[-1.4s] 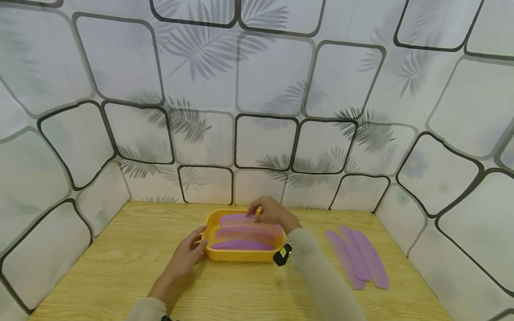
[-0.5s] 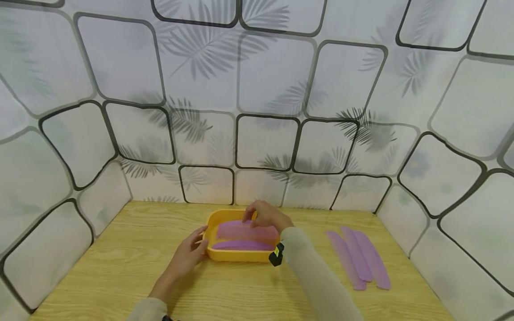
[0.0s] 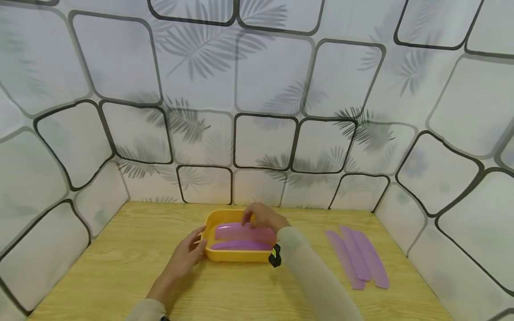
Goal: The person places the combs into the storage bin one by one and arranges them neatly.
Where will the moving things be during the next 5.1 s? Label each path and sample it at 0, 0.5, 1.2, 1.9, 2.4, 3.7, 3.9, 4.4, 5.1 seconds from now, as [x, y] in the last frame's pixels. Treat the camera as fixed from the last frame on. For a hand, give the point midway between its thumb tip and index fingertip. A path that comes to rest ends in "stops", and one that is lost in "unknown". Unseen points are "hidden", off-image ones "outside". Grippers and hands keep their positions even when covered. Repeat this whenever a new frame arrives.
right hand: [247, 226] [249, 225] [245, 224] [262, 220] [279, 223] [342, 234] [346, 235] [355, 239] [369, 245]

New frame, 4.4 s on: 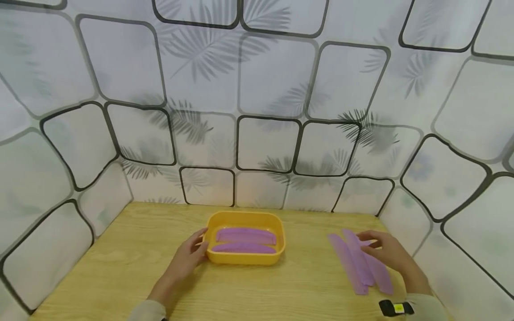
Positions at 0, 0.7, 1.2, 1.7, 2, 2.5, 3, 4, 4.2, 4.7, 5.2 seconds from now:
right hand: [358, 243] [373, 249] [376, 253] [376, 256] [373, 258] [369, 258] [368, 257] [376, 254] stops

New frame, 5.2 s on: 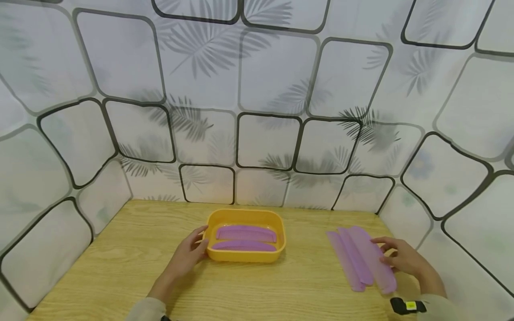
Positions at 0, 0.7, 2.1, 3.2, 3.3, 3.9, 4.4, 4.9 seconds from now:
translucent purple comb: [373, 259] [358, 250] [324, 231] [303, 226] [300, 225] [287, 224] [276, 226] [268, 226]
right hand: [375, 250] [359, 240] [324, 222] [302, 216] [300, 216] [287, 215] [276, 217] [268, 218]

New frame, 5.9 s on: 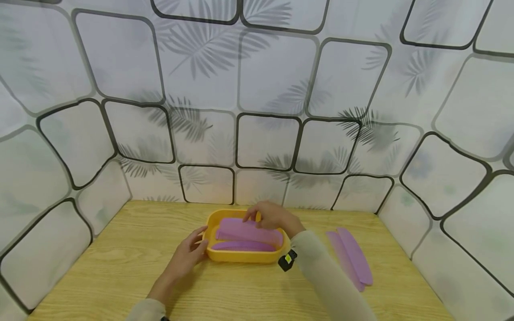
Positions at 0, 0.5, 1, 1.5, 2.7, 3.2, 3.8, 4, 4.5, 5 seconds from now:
translucent purple comb: [251, 233] [246, 237] [245, 239] [244, 239] [243, 243] stops
right hand: [251, 224] [246, 229] [245, 235] [248, 236] [249, 237] [251, 234] [262, 232] [266, 230] [283, 230] [300, 237]

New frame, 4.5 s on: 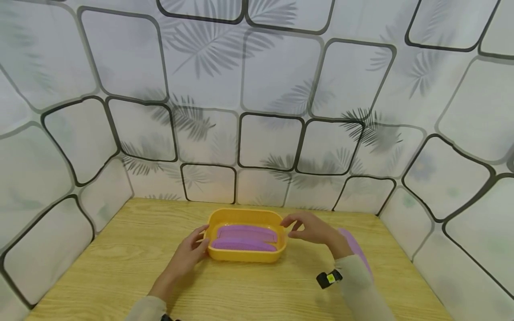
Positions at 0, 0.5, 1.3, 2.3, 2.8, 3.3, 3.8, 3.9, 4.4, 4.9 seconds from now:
right hand: [285, 230] [302, 237] [327, 241] [344, 243] [352, 245] [359, 249] [358, 251] stops

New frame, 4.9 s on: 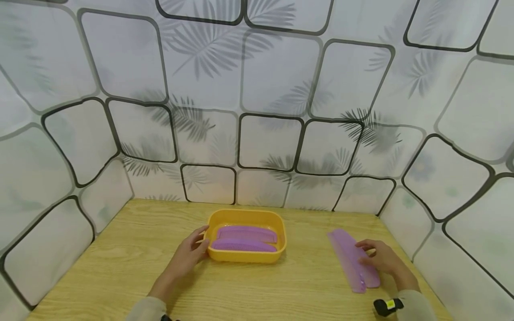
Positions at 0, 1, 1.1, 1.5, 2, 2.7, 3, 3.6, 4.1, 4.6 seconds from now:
translucent purple comb: [357, 258] [356, 259] [356, 258] [354, 256] [351, 253] [341, 244] [333, 239] [322, 233] [309, 229] [302, 227]
right hand: [356, 253] [358, 249] [358, 249] [355, 247] [351, 243] [339, 234] [332, 230] [321, 222] [311, 218] [303, 216]

